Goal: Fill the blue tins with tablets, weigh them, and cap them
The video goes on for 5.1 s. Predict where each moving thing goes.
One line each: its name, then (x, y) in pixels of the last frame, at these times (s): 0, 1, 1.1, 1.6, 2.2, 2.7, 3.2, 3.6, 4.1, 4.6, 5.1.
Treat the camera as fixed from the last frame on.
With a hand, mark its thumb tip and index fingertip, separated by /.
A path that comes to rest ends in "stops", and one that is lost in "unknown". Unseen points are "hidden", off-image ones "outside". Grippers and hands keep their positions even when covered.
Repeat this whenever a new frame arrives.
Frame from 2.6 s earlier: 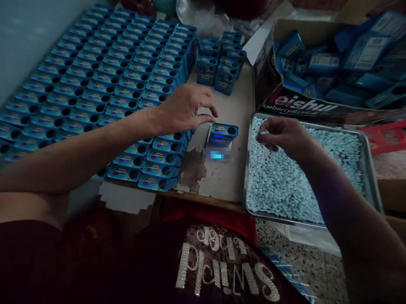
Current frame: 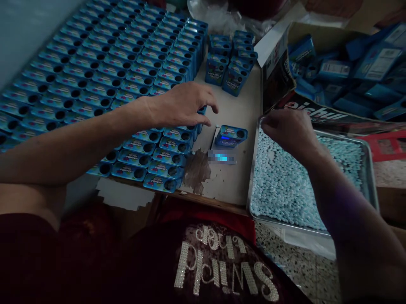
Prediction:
blue tin: (233, 137) (233, 137) (233, 137) (233, 137) (233, 137) (233, 137) (233, 137) (233, 137) (233, 137) (227, 98) (211, 99)
left hand: (215, 121)/(217, 114) (228, 135)/(232, 120) (224, 137)/(232, 121) (216, 130)/(222, 118) (219, 132)/(226, 118) (227, 132)/(230, 119) (230, 133)/(230, 120) (222, 135)/(226, 120) (223, 139)/(234, 122) (223, 101)/(233, 96) (212, 127)/(217, 103)

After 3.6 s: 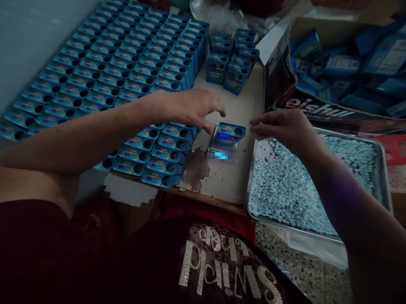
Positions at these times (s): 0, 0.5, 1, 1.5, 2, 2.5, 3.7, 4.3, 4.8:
blue tin: (231, 133) (231, 133) (225, 96) (210, 97) (196, 97) stops
blue tin: (234, 79) (234, 79) (234, 79) (237, 75) (235, 100) (231, 131) (231, 131) (231, 131) (240, 131)
left hand: (219, 132)/(224, 117) (221, 136)/(233, 120) (221, 99)/(232, 93) (211, 125)/(217, 101) (204, 123)/(214, 113) (201, 147)/(202, 154) (200, 152)/(202, 156) (202, 156)/(204, 159) (274, 148)/(283, 140)
right hand: (246, 128)/(248, 126) (245, 121)/(243, 120) (269, 128)/(266, 133) (244, 78)/(246, 71) (239, 105)/(243, 106) (251, 115)/(251, 113) (257, 105)/(253, 108) (235, 161)/(234, 162) (283, 188)/(288, 171)

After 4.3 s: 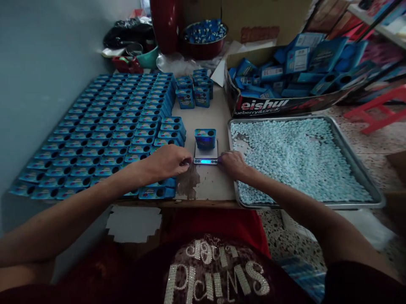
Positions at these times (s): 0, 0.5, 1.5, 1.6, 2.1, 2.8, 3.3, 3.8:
blue tin: (205, 139) (212, 136) (225, 131) (236, 133) (252, 138) (250, 141) (246, 139) (251, 143)
left hand: (186, 164)/(189, 166) (233, 139)/(239, 132) (224, 139)/(229, 129) (234, 141)/(241, 130) (247, 145)/(255, 136) (246, 146)/(255, 137) (241, 141)/(250, 135) (250, 149)/(256, 140)
right hand: (219, 163)/(220, 165) (268, 174)/(268, 159) (247, 136)/(253, 135) (250, 132)/(253, 130) (264, 135)/(256, 134) (255, 133)/(259, 133) (259, 144)/(258, 135) (293, 117)/(280, 131)

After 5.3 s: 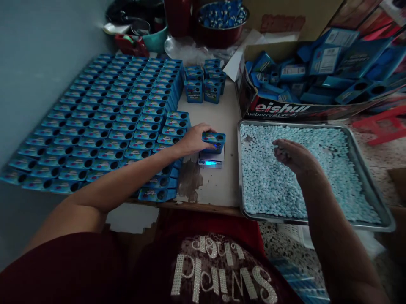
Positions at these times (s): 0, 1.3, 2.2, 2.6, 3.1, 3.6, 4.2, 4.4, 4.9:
blue tin: (213, 141) (214, 142) (225, 140) (245, 143) (245, 145) (235, 129) (210, 144) stops
handful of pale blue tablets: (281, 152) (252, 129) hidden hidden hidden hidden hidden hidden hidden
left hand: (215, 148)/(217, 136) (203, 149)/(207, 131) (219, 143)/(230, 137) (233, 141)/(248, 138) (233, 142)/(249, 137) (231, 137)/(234, 125) (207, 150)/(210, 130) (195, 140)/(197, 121) (183, 139)/(180, 120)
right hand: (275, 140)/(273, 146) (250, 126)/(251, 125) (260, 135)/(261, 139) (258, 136)/(251, 141) (256, 140)/(254, 140) (257, 147)/(257, 144) (223, 130)/(224, 130) (223, 134)/(222, 128) (214, 132)/(220, 135)

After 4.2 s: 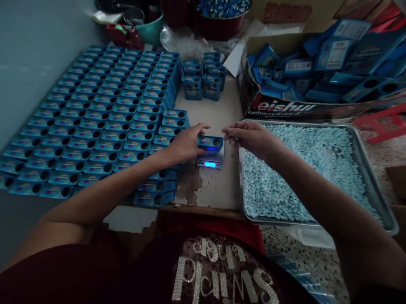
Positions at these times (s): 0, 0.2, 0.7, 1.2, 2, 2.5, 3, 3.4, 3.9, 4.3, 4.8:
blue tin: (210, 144) (211, 144) (211, 144) (211, 144) (211, 144) (211, 144) (216, 139) (234, 135) (230, 127) (209, 103) (183, 106)
left hand: (206, 151)/(210, 130) (194, 142)/(195, 121) (180, 140)/(177, 120) (193, 143)/(194, 130) (201, 146)/(208, 132) (208, 156)/(219, 134) (213, 141)/(219, 135) (228, 134)/(236, 129) (226, 135)/(234, 122) (208, 111)/(213, 96) (186, 111)/(194, 105)
right hand: (223, 131)/(225, 130) (223, 135)/(223, 128) (214, 133)/(220, 136) (209, 141)/(214, 140) (251, 142)/(251, 139) (254, 150)/(253, 147) (251, 140)/(250, 141) (242, 134)/(242, 132) (244, 122)/(239, 117) (252, 125)/(248, 121) (199, 81)/(195, 77)

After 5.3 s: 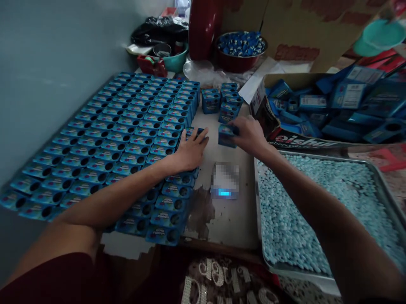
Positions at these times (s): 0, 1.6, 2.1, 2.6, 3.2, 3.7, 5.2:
blue tin: (228, 135) (233, 170) (232, 169) (233, 169) (267, 178) (267, 178) (229, 174)
left hand: (200, 153)/(210, 141) (223, 181)/(234, 156) (221, 176)/(229, 157) (227, 175)/(230, 164) (255, 174)/(269, 171) (259, 177)/(268, 170) (202, 171)/(203, 140)

